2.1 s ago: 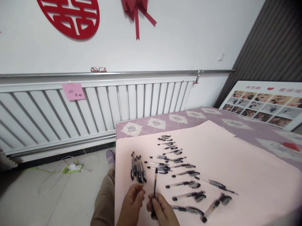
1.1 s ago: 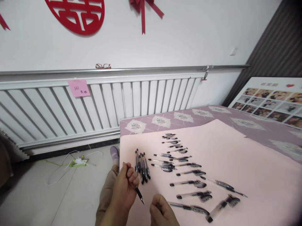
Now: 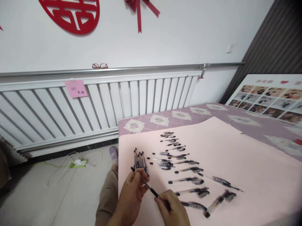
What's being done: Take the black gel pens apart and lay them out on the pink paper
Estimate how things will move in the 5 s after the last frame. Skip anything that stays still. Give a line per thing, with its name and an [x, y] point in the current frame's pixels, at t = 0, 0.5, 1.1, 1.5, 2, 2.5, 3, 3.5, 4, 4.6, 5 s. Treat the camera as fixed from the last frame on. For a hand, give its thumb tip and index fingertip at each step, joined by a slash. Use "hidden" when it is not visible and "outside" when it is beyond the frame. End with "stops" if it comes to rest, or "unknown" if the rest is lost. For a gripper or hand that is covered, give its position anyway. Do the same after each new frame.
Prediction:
black gel pen: [149, 187] [148, 187] [147, 186] [148, 186] [149, 186] [149, 186] [149, 186] [150, 186] [150, 187] [156, 192] [158, 193]
left hand: [140, 174]/[142, 172] [155, 191]/[154, 187] [155, 189]/[154, 185] [156, 189]/[153, 187] [157, 190]/[155, 188] [155, 188]/[154, 186] [155, 186]/[152, 185] [155, 187]/[152, 185] [158, 190]/[155, 189] [159, 194]/[156, 191] [162, 196]/[158, 192]
right hand: [156, 195]/[159, 205] [160, 194]/[161, 203] [161, 194]/[161, 202] [161, 195]/[161, 201] [160, 196]/[161, 198] [161, 195]/[163, 199] [164, 196]/[164, 198] [164, 197]/[164, 198] [161, 197]/[162, 200] [162, 201]/[161, 207] [166, 202]/[167, 208]

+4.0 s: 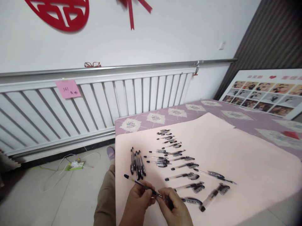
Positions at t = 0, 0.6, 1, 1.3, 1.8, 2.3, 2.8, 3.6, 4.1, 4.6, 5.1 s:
black gel pen: [144, 186] [150, 191] [152, 191] [160, 187] [164, 182] [162, 177] [158, 178] stops
left hand: [153, 188]/[150, 187] [155, 192]/[152, 189] [158, 193]/[154, 190] [149, 180]/[143, 172] [151, 187]/[154, 187] [151, 185]/[155, 185] [152, 185]/[155, 185] [152, 184]/[155, 184] [151, 185]/[154, 184] [142, 180]/[144, 172] [141, 176]/[142, 162]
right hand: [157, 195]/[158, 197] [158, 198]/[157, 205] [162, 199]/[163, 205] [170, 194]/[172, 199] [173, 179]/[171, 180] [169, 172]/[167, 175] [172, 166]/[166, 159] [163, 171]/[158, 170] [160, 173]/[158, 175] [155, 168]/[152, 167] [142, 165]/[142, 163]

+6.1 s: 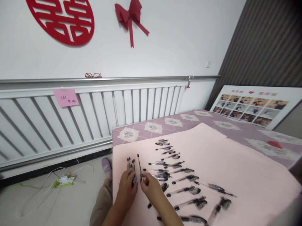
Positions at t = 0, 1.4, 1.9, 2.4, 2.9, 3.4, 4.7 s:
black gel pen: [140, 169] [149, 200] [141, 211] [128, 194] [138, 193] [139, 193] [142, 198]
left hand: [136, 182]/[137, 173] [152, 196]/[150, 197] [130, 177]/[134, 184] [123, 173]/[126, 174] [141, 192]/[143, 187] [147, 199]/[145, 197] [153, 203]/[151, 198]
right hand: [144, 183]/[142, 177] [151, 209]/[152, 217] [138, 217]/outside [142, 215]/[146, 217] [146, 206]/[145, 220] [150, 211]/[150, 214] [159, 202]/[159, 218]

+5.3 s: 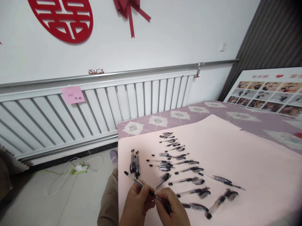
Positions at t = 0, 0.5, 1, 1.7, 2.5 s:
black gel pen: [143, 186] [143, 186] [139, 185] [147, 203] [150, 207]
left hand: [149, 183]/[147, 188] [148, 182]/[145, 184] [145, 183]/[143, 183] [156, 204]/[152, 207] [154, 203]/[150, 205]
right hand: [156, 197]/[156, 201] [158, 195]/[159, 197] [165, 196]/[161, 187] [158, 207]/[157, 201] [161, 215]/[154, 207]

